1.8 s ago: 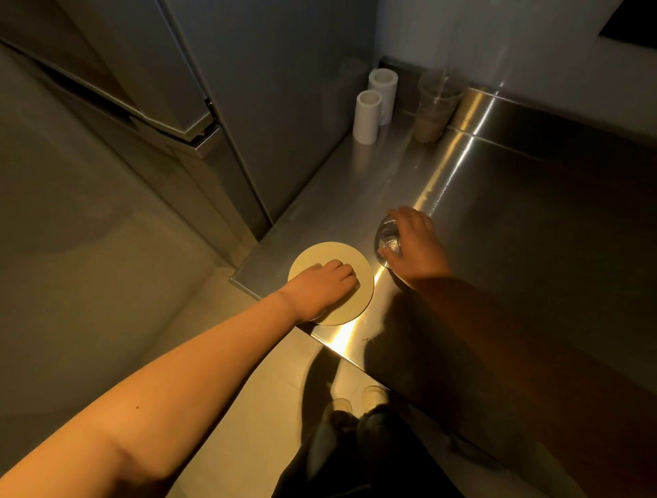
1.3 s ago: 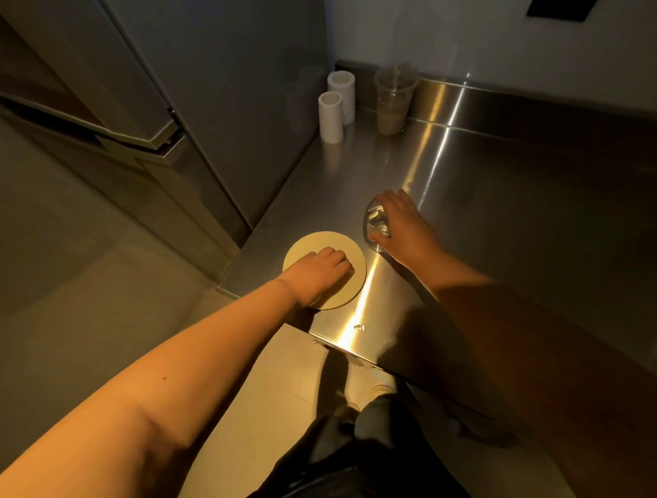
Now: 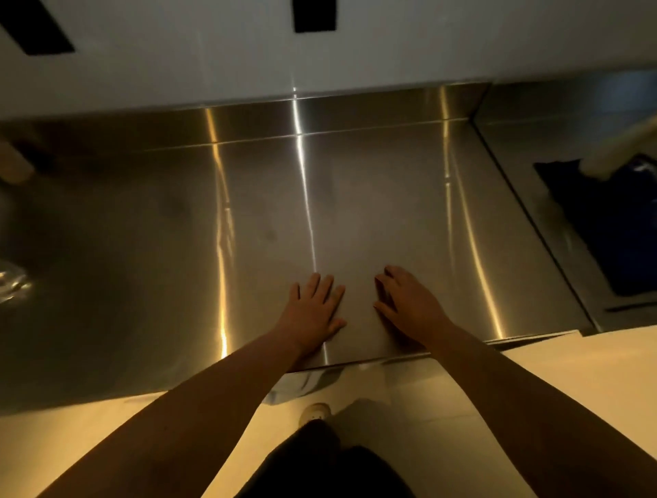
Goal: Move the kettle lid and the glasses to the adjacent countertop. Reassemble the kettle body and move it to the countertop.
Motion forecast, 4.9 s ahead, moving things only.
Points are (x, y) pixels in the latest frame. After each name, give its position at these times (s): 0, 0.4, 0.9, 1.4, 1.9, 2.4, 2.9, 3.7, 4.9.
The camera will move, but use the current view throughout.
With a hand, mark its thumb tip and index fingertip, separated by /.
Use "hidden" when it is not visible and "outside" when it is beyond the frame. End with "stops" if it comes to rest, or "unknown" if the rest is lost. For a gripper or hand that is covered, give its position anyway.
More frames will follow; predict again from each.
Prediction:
left hand: (345, 317)/(342, 281) (491, 288)/(484, 255) (620, 261)/(604, 229) outside outside outside outside outside outside
right hand: (375, 298)/(379, 268) (491, 281)/(489, 250) (623, 269)/(608, 243) outside outside outside outside outside outside

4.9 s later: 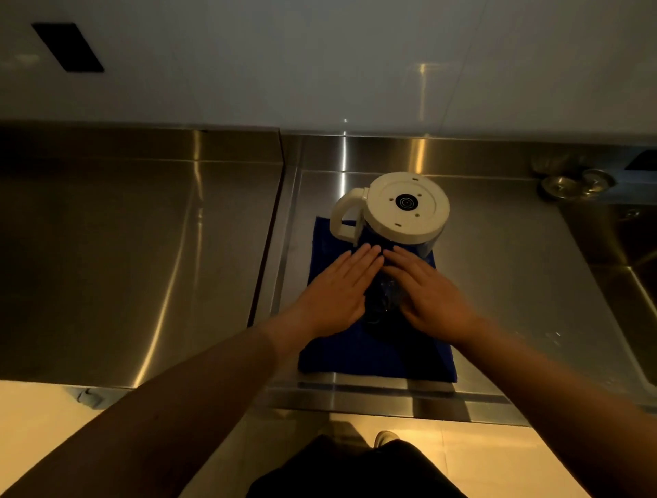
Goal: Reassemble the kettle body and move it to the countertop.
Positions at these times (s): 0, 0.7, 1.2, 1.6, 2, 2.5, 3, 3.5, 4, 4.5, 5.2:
glass kettle body with cream handle and base: (400, 221) (400, 221) (402, 217) (401, 219) (401, 219) (411, 213) (412, 220) (400, 222) (391, 228) stops
left hand: (363, 293)/(378, 253) (360, 233)/(381, 198) (354, 232)/(364, 189) (344, 234)/(348, 191) (343, 232)/(344, 191) (371, 208)/(382, 161) (389, 195)/(402, 162) (385, 192)/(392, 162) (391, 201)/(406, 171) (378, 204)/(392, 160) (386, 199)/(379, 166)
right hand: (398, 295)/(383, 263) (405, 245)/(401, 216) (370, 225)/(378, 184) (359, 212)/(358, 178) (359, 212)/(357, 188) (401, 194)/(401, 177) (408, 212)/(405, 166) (419, 195)/(409, 173) (424, 205)/(424, 194) (411, 211)/(397, 185) (406, 207)/(388, 177)

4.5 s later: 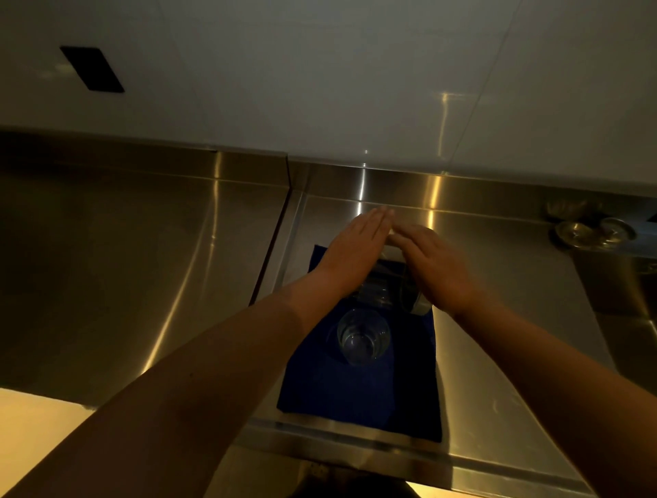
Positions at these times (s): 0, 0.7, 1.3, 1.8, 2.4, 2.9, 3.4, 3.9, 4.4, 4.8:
glass kettle body with cream handle and base: (383, 269) (381, 267) (378, 250) (385, 252) (389, 249) (381, 255) (378, 256) (380, 259) (382, 261) (370, 263)
small clear drinking glass: (363, 336) (363, 336) (363, 336) (363, 336) (363, 336) (363, 336) (360, 345) (358, 348) (355, 343) (326, 333)
left hand: (372, 247)/(388, 205) (380, 243)/(375, 208) (401, 229)/(413, 203) (399, 239)/(395, 203) (398, 258)/(394, 251) (384, 273)/(388, 262) (384, 344)/(397, 310) (379, 361)/(395, 324) (366, 365)/(383, 318) (338, 352)/(352, 305)
right hand: (404, 259)/(392, 231) (399, 254)/(383, 222) (413, 246)/(415, 213) (420, 252)/(392, 215) (405, 260)/(404, 250) (389, 283)/(391, 271) (382, 282)/(385, 271) (383, 284)/(384, 279) (385, 287)/(381, 282) (370, 286)/(367, 282)

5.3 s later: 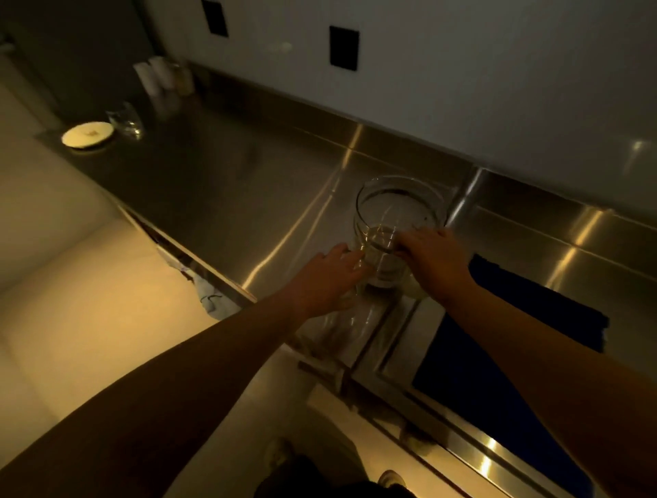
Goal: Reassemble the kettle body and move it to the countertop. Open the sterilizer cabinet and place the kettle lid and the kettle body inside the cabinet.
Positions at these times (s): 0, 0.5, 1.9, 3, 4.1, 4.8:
glass kettle body with cream handle and base: (396, 231) (257, 197) (150, 120) (159, 126) stops
small clear drinking glass: (346, 285) (203, 243) (111, 151) (116, 154) stops
left hand: (351, 303)/(374, 262) (205, 255)/(218, 215) (100, 149)/(111, 125) (56, 173)/(73, 159) (10, 131)/(25, 119) outside
right hand: (395, 252)/(392, 248) (240, 205)/(238, 202) (118, 115)/(116, 113) (66, 177)/(73, 161) (24, 140)/(36, 131) outside

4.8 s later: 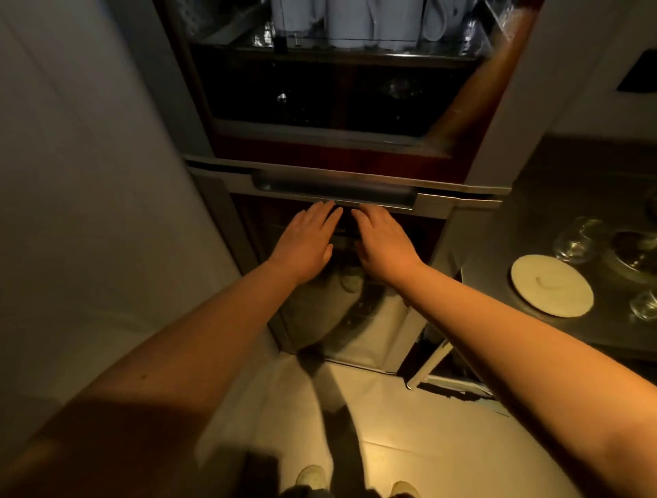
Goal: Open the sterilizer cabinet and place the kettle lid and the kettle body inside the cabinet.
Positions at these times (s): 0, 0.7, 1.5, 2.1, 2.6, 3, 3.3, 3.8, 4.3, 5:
steel-framed glass sterilizer cabinet door: (339, 287) (332, 282) (329, 293) (321, 335) (306, 369) (343, 413) (373, 441) (437, 468) (461, 414) (456, 231)
left hand: (331, 244)/(338, 204) (300, 227)/(309, 187) (307, 257)/(308, 213) (320, 270)/(327, 224) (327, 305)/(352, 266) (376, 346)/(402, 289) (428, 373)/(451, 297) (482, 343)/(512, 288) (509, 262)/(550, 239) (607, 258)/(652, 229)
right hand: (358, 247)/(355, 207) (327, 232)/(328, 189) (335, 244)/(332, 219) (345, 260)/(346, 218) (355, 271)/(369, 250) (391, 311)/(403, 274) (416, 347)/(427, 295) (466, 341)/(473, 323) (490, 267)/(494, 251) (632, 267)/(649, 250)

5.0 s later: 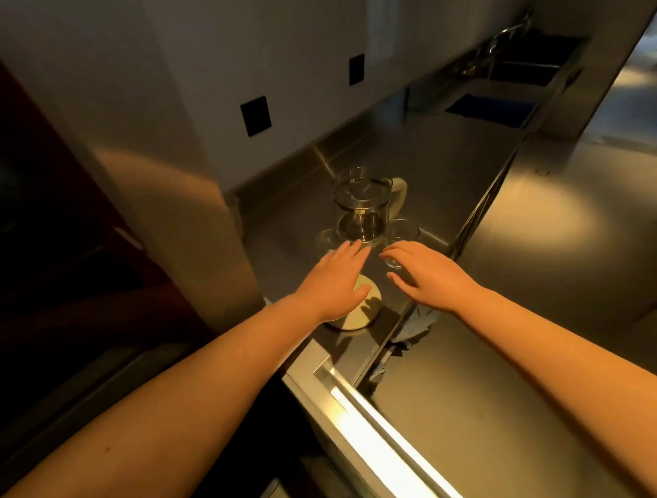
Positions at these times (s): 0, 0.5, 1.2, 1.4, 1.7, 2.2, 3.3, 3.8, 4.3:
round cream kettle lid: (353, 303) (353, 303) (350, 297) (350, 297) (349, 294) (353, 285) (369, 240) (375, 343) outside
glass kettle body with cream handle and base: (362, 207) (362, 207) (363, 208) (364, 208) (364, 207) (364, 206) (394, 151) (431, 177) (315, 301)
left hand: (370, 282)/(368, 241) (374, 264)/(363, 241) (354, 292)/(351, 282) (366, 306)/(357, 300) (360, 296)/(355, 291) (357, 280)/(353, 270) (373, 265)/(376, 218) (383, 369)/(403, 291) outside
right hand: (386, 275)/(380, 254) (377, 217)/(373, 197) (369, 217)/(359, 199) (371, 217)/(360, 203) (370, 214)/(361, 204) (368, 208)/(361, 204) (406, 169)/(400, 169) (451, 224)/(443, 220) outside/(327, 465)

